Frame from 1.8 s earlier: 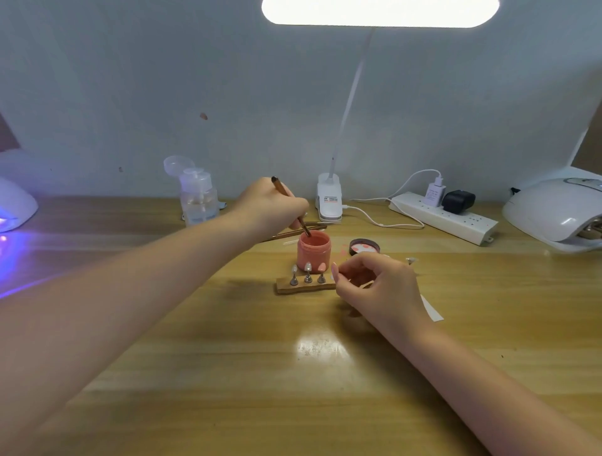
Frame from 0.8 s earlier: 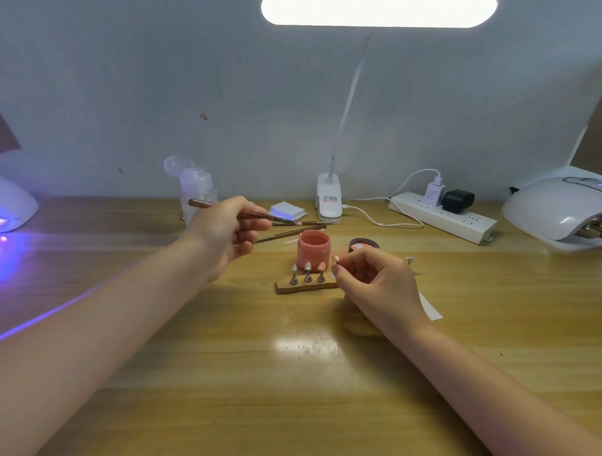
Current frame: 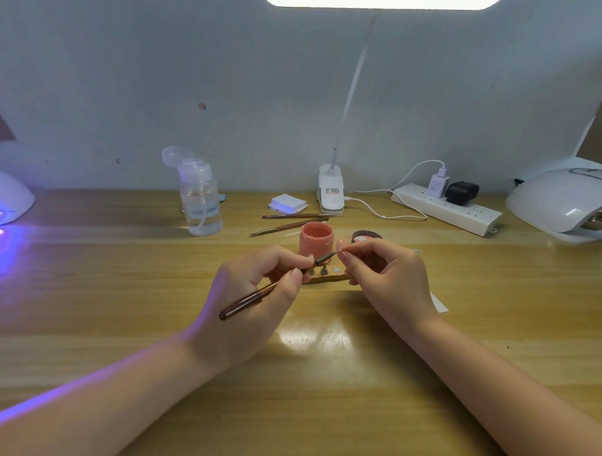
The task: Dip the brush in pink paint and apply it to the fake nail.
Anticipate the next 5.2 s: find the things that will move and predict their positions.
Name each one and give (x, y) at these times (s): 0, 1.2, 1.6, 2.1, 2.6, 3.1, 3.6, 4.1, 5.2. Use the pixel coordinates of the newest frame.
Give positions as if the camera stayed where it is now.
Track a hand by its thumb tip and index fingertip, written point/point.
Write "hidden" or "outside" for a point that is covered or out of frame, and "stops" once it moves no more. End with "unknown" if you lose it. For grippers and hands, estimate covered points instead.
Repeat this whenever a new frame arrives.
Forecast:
brown nail brush: (277, 285) (277, 274) (281, 277) (273, 282) (276, 274) (277, 278) (272, 250) (273, 256) (279, 262)
fake nail on metal stand: (340, 248) (340, 248) (339, 249) (341, 247) (343, 245) (344, 246) (340, 251) (342, 262) (352, 255)
fake nail on metal stand: (312, 267) (312, 267) (312, 267) (312, 267) (312, 267) (312, 267) (312, 267) (312, 267) (327, 265)
left hand: (301, 269)/(314, 259) (297, 261)/(310, 254) (299, 266)/(314, 257) (295, 266)/(308, 260) (297, 262)/(308, 255) (291, 264)/(310, 260) (282, 238)/(295, 234) (285, 243)/(299, 240) (294, 250)/(308, 248)
right hand: (341, 256)/(338, 250) (338, 258)/(336, 252) (337, 258)/(336, 254) (341, 255)/(338, 252) (342, 255)/(341, 249) (342, 254)/(342, 247) (336, 258)/(337, 255) (343, 261)/(343, 264) (324, 265)/(323, 265)

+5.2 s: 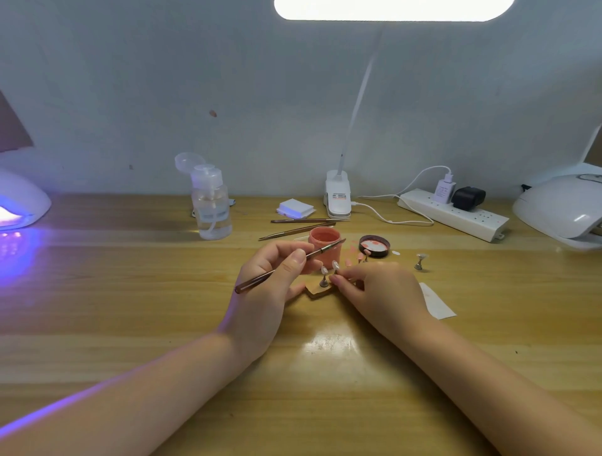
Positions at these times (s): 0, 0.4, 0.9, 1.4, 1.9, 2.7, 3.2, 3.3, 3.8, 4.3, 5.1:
brown nail brush: (290, 265) (283, 258) (306, 194) (299, 200) (261, 213) (292, 277) (291, 285) (296, 283) (292, 289) (284, 245) (284, 206)
fake nail on metal stand: (336, 269) (339, 272) (343, 276) (341, 275) (340, 272) (353, 248) (353, 250) (352, 249) (355, 251) stops
left hand: (304, 254)/(317, 252) (295, 245)/(308, 244) (313, 201)/(315, 210) (302, 205)/(309, 213) (265, 215)/(277, 218) (310, 263)/(329, 247) (312, 268)/(326, 257) (316, 272)/(331, 258) (310, 272)/(331, 264) (302, 232)/(319, 233) (289, 208)/(302, 216)
right hand: (332, 269)/(331, 269) (339, 275)/(336, 278) (340, 281)/(339, 281) (335, 283)/(336, 284) (337, 280)/(335, 280) (350, 257)/(347, 246) (350, 257)/(347, 246) (351, 258)/(349, 247) (349, 256)/(347, 248) (350, 256)/(347, 249) (348, 259)/(344, 255)

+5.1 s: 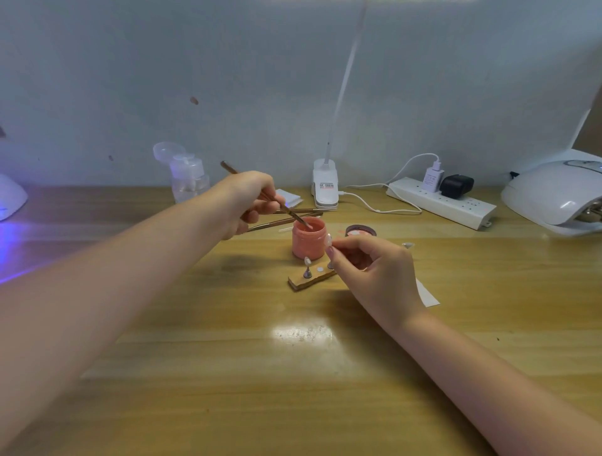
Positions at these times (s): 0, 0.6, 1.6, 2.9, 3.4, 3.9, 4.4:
brown nail brush: (266, 196) (258, 235) (274, 266) (260, 277) (294, 186) (267, 184) (237, 206)
left hand: (272, 198)/(285, 206) (265, 224)/(280, 221) (293, 257)/(307, 246) (284, 261)/(299, 261) (298, 184)/(305, 199) (271, 184)/(287, 195) (242, 194)/(254, 194)

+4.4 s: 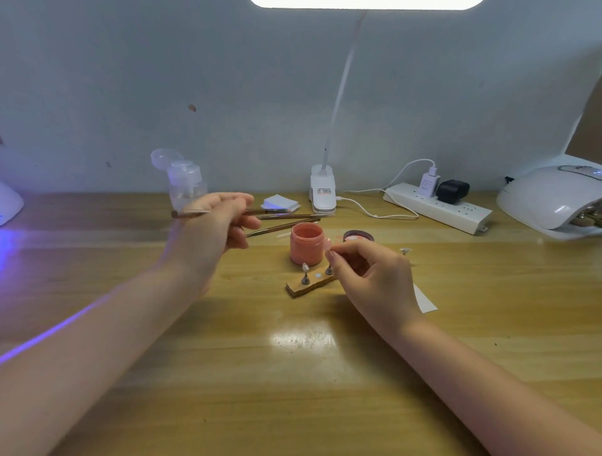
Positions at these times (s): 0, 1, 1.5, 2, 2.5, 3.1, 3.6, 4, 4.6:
brown nail brush: (235, 212) (259, 275) (266, 276) (258, 266) (258, 271) (268, 206) (286, 204) (236, 216) (259, 236)
left hand: (240, 201)/(252, 201) (282, 261)/(294, 259) (284, 262)/(300, 260) (272, 252)/(289, 256) (272, 256)/(290, 259) (276, 199)/(284, 207) (292, 205)/(298, 214) (242, 213)/(253, 216) (267, 229)/(285, 234)

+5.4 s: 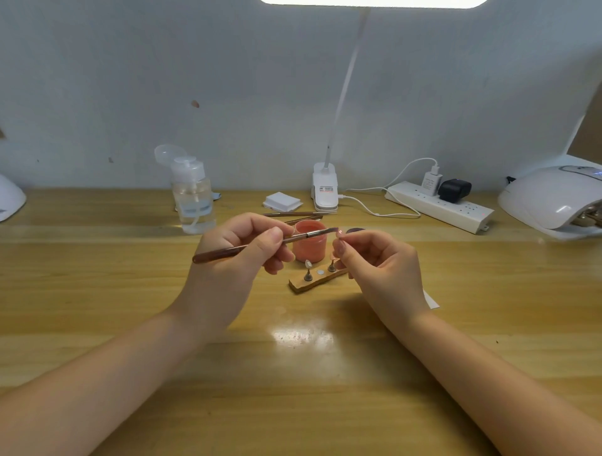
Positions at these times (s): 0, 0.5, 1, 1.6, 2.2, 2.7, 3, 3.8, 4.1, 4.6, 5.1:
brown nail brush: (266, 244) (273, 260) (269, 268) (276, 262) (278, 262) (280, 265) (276, 256) (269, 267) (266, 265) (275, 256) (271, 256)
fake nail on metal stand: (340, 236) (341, 234) (342, 236) (340, 236) (338, 238) (339, 238) (340, 238) (341, 238) (343, 237) (328, 257) (324, 265)
left hand: (276, 234)/(294, 234) (290, 249)/(305, 248) (290, 248)/(305, 248) (294, 251)/(307, 249) (302, 248)/(315, 242) (300, 252)/(313, 251) (296, 238)/(305, 241) (291, 250)/(302, 251) (288, 248)/(299, 252) (286, 240)/(298, 242) (283, 242)/(294, 242)
right hand: (334, 244)/(335, 239) (338, 244)/(339, 234) (337, 245)/(336, 236) (337, 244)/(336, 238) (337, 247)/(334, 240) (335, 247)/(335, 240) (333, 246)/(335, 238) (334, 247)/(335, 239) (336, 245)/(338, 240) (326, 260)/(326, 264) (323, 268)/(326, 271)

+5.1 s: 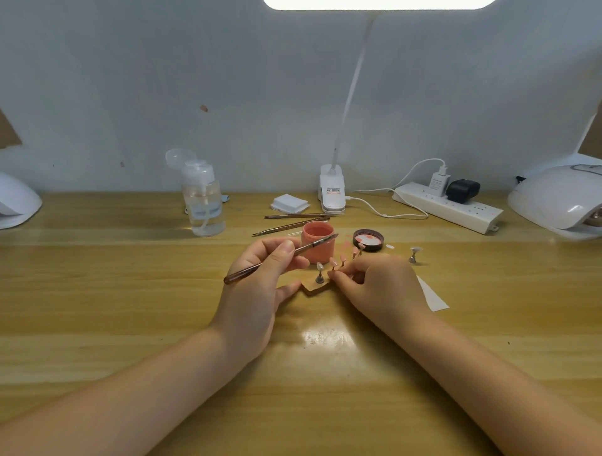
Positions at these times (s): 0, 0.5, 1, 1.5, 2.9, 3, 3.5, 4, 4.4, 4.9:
brown nail brush: (281, 258) (284, 258) (285, 203) (309, 205) (280, 283) (279, 280) (285, 276) (277, 276) (287, 274) (273, 274)
wooden nail stand holder: (327, 279) (320, 290) (322, 276) (329, 275) stops
fake nail on metal stand: (320, 274) (324, 275) (328, 268) (326, 268) (339, 248) stops
left hand: (292, 243)/(303, 243) (293, 245)/(304, 245) (295, 197)/(301, 211) (316, 205)/(315, 207) (304, 269)/(316, 264) (299, 265)/(312, 261) (303, 263)/(315, 256) (301, 260)/(312, 256) (304, 263)/(318, 255) (298, 258)/(311, 253)
right hand: (332, 269)/(335, 272) (323, 276)/(321, 279) (326, 275)/(325, 269) (322, 275)/(322, 270) (339, 257)/(336, 249) stops

